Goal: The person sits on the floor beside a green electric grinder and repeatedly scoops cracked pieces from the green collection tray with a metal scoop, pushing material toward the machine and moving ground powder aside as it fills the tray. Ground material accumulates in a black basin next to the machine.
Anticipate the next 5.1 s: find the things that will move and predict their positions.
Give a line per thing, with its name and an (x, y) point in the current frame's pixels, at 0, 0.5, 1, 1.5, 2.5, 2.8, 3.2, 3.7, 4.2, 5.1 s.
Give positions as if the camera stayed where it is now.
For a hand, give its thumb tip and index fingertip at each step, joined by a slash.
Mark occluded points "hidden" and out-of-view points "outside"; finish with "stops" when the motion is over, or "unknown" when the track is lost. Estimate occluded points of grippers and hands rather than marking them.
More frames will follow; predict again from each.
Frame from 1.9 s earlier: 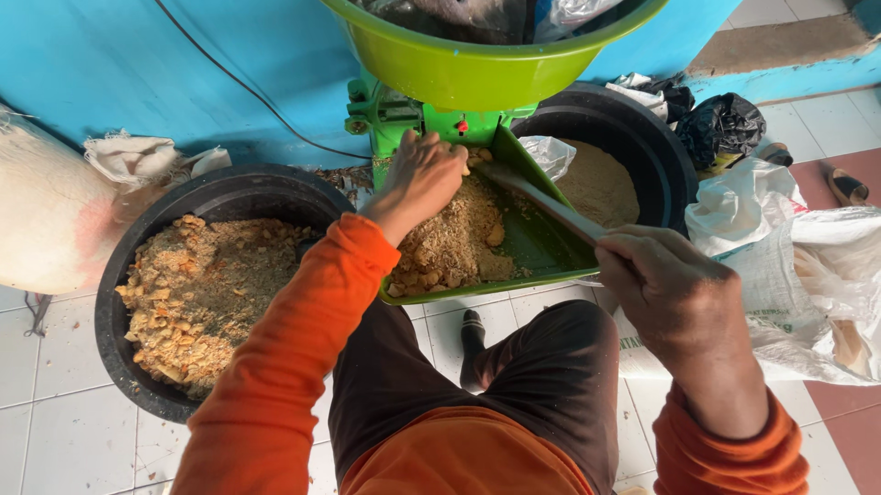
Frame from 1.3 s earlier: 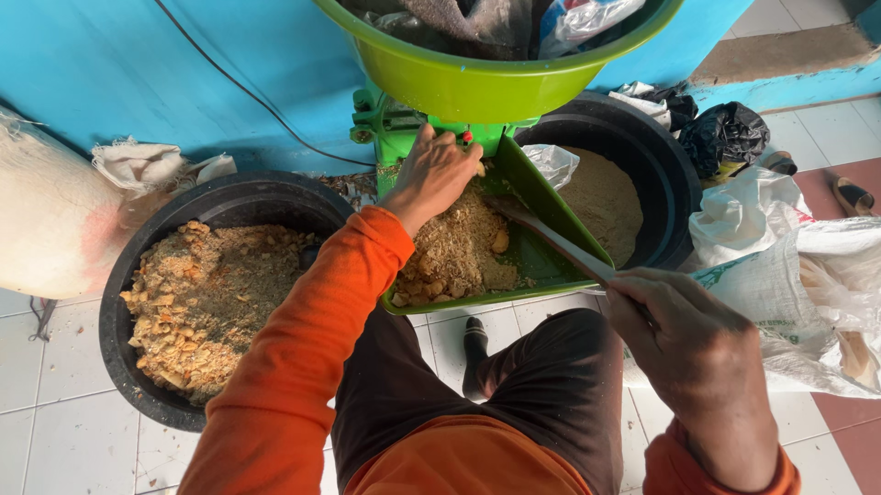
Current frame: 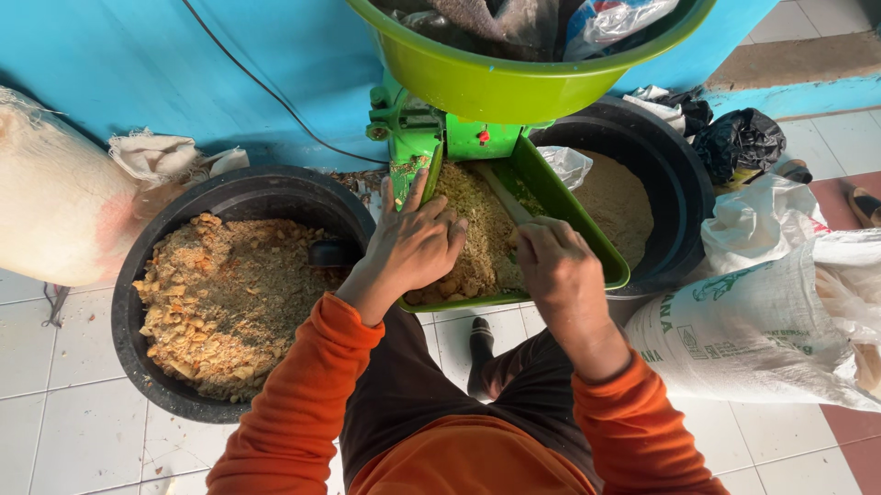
long flat spatula: (512, 208) (588, 254) (526, 203) (516, 206) (576, 234) (542, 210) (578, 224) (612, 252) (616, 260) (533, 224)
pile of cracked food pieces: (471, 234) (471, 234) (471, 234) (471, 234) (471, 234) (471, 234) (466, 207) (470, 259) (480, 241) (480, 241)
left hand: (460, 226)/(446, 219) (465, 225)/(452, 218) (461, 226)/(446, 222) (458, 224)/(446, 222) (461, 231)/(451, 218) (460, 231)/(448, 221) (506, 285)/(518, 261) (498, 251)/(503, 235) (493, 211)/(499, 211) (453, 233)/(453, 223)
right hand: (520, 240)/(523, 230) (650, 308)/(657, 292) (543, 242)/(545, 232) (532, 244)/(535, 233) (632, 277)/(636, 265) (570, 248)/(573, 241) (626, 259)/(630, 249) (673, 297)/(681, 283) (689, 309)/(695, 293) (558, 263)/(561, 254)

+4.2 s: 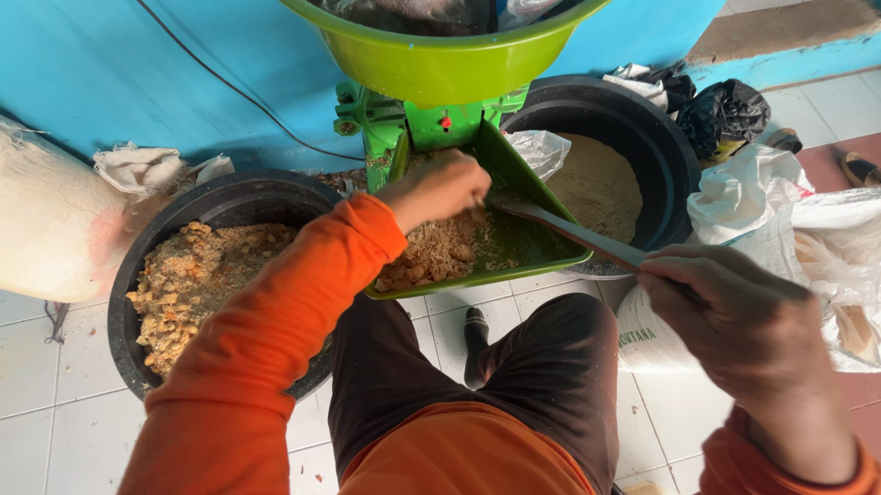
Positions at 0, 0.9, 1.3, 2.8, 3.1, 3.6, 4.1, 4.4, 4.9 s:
long flat spatula: (578, 235) (498, 206) (486, 212) (489, 200) (530, 203) (556, 228) (519, 207) (505, 198) (539, 228)
pile of cracked food pieces: (438, 242) (438, 242) (438, 242) (438, 242) (443, 211) (431, 224) stops
left hand: (472, 200)/(478, 198) (429, 223)/(430, 213) (428, 229)/(428, 215) (449, 243)/(439, 231) (462, 263)/(465, 246) (459, 161)/(454, 162) (415, 261)/(408, 254) (409, 256)/(403, 255) (433, 162)/(426, 161)
right hand: (651, 278)/(656, 262) (525, 243)/(527, 234) (515, 251)/(518, 238) (521, 240)/(522, 230) (576, 241)/(580, 233) (606, 274)/(613, 261) (545, 246)/(546, 234) (528, 239)/(528, 230) (588, 281)/(593, 269)

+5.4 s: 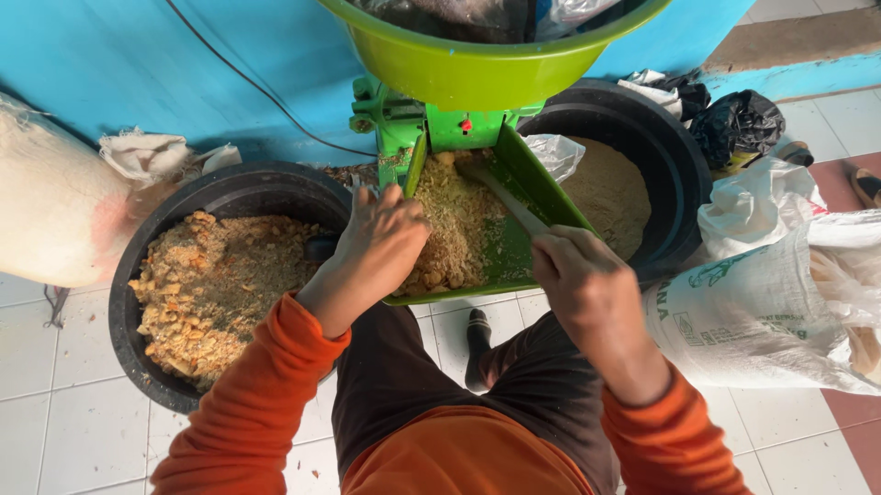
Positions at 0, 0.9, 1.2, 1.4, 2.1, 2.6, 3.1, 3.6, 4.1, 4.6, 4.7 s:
long flat spatula: (515, 208) (541, 222) (513, 202) (547, 227) (499, 219) (505, 217) (494, 206) (518, 209) (523, 202) (512, 213) (498, 207)
left hand: (409, 239)/(413, 239) (413, 235)/(428, 218) (410, 223)/(423, 215) (446, 184)/(444, 190) (404, 233)/(400, 244) (402, 228)/(414, 234) (402, 230)/(422, 228) (406, 226)/(419, 227) (418, 196)/(431, 195) (408, 221)/(408, 231) (407, 216)/(408, 229)
right hand: (538, 255)/(542, 243) (575, 278)/(578, 266) (530, 248)/(531, 236) (587, 288)/(592, 277) (525, 269)/(528, 259) (531, 254)/(536, 245) (516, 246)/(520, 238) (544, 252)/(552, 241) (541, 246)/(545, 239) (544, 259)/(549, 248) (515, 246)/(519, 237)

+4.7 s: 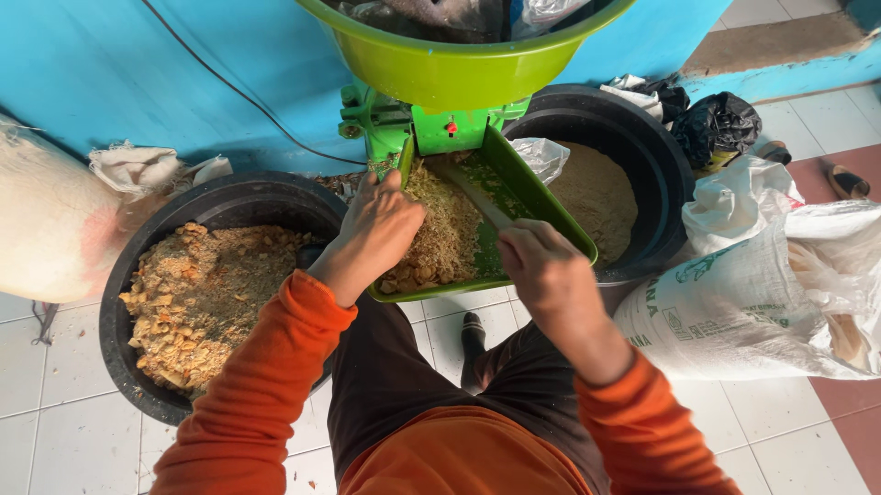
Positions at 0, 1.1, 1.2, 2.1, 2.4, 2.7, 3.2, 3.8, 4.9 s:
long flat spatula: (485, 206) (538, 225) (539, 225) (490, 217) (489, 201) (567, 225) (550, 209) (521, 202) (476, 195)
left hand: (397, 220)/(398, 232) (422, 173)/(431, 167) (416, 177)/(429, 162) (388, 257)/(385, 270) (400, 247)/(394, 258) (424, 224)/(420, 227) (426, 232)/(422, 221) (440, 215)/(424, 201) (435, 219)/(419, 218)
right hand: (502, 243)/(506, 235) (566, 272)/(572, 260) (567, 268)/(571, 255) (509, 256)/(513, 246) (508, 236)/(513, 229) (606, 267)/(639, 246) (578, 239)/(605, 236) (547, 227)/(567, 227) (499, 233)/(515, 229)

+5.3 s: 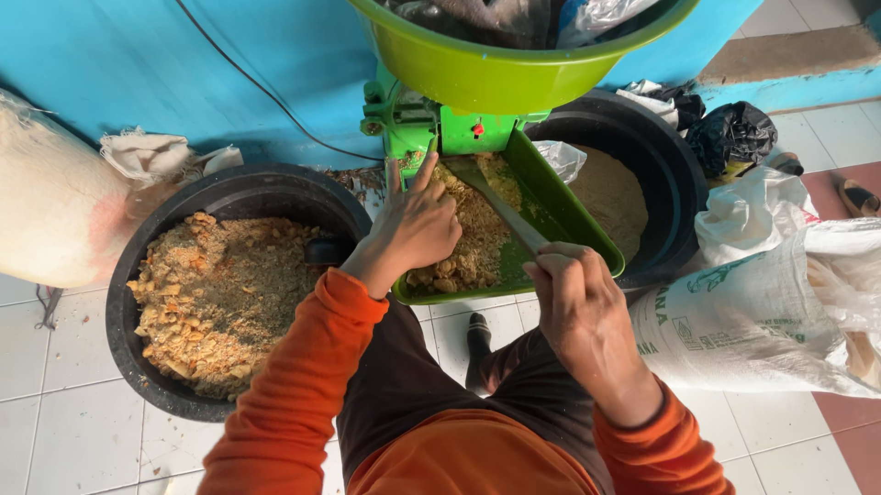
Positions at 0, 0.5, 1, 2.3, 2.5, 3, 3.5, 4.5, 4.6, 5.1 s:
long flat spatula: (509, 217) (541, 217) (532, 206) (553, 218) (545, 208) (569, 244) (505, 213) (523, 201) stops
left hand: (451, 219)/(437, 207) (461, 211)/(462, 191) (463, 215)/(458, 211) (452, 201)/(434, 200) (450, 195)/(425, 209) (450, 235)/(427, 248) (453, 233)/(433, 236) (465, 219)/(459, 213) (460, 219)/(462, 212) (453, 218)/(452, 219)
right hand: (529, 263)/(546, 259) (566, 260)/(580, 261) (548, 246)/(561, 242) (579, 265)/(592, 259) (561, 247)/(573, 235) (617, 307)/(626, 287) (523, 268)/(530, 250) (539, 246)/(546, 235) (537, 242)/(542, 231) (529, 246)/(533, 230)

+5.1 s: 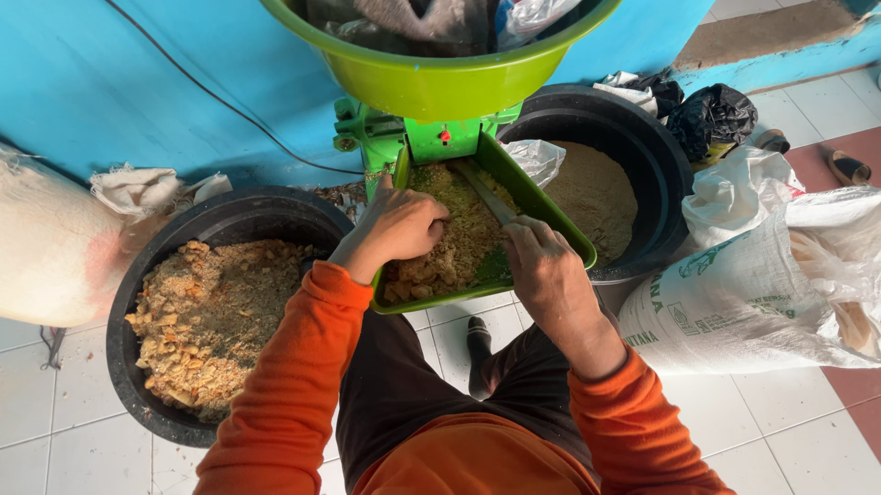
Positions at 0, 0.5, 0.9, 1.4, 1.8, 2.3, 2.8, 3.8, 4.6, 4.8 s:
long flat spatula: (493, 203) (505, 225) (499, 213) (539, 223) (568, 222) (551, 225) (512, 205) (488, 203) (508, 216) (490, 215)
pile of cracked food pieces: (452, 242) (452, 242) (452, 242) (452, 242) (463, 224) (465, 233) (453, 237) stops
left hand: (435, 225)/(435, 226) (433, 226)/(435, 230) (433, 224)/(434, 225) (407, 199)/(413, 186) (434, 260)/(440, 234) (451, 249)/(460, 241) (435, 221)/(436, 216) (417, 202)/(426, 190) (406, 204)/(410, 186) (407, 202)/(410, 185)
right hand: (508, 246)/(510, 229) (530, 272)/(536, 262) (531, 258)/(540, 250) (595, 248)/(609, 245) (657, 261)/(682, 257) (591, 273)/(615, 266) (526, 249)/(539, 238) (496, 242)/(507, 230) (504, 255)/(522, 242) (501, 267)/(515, 254)

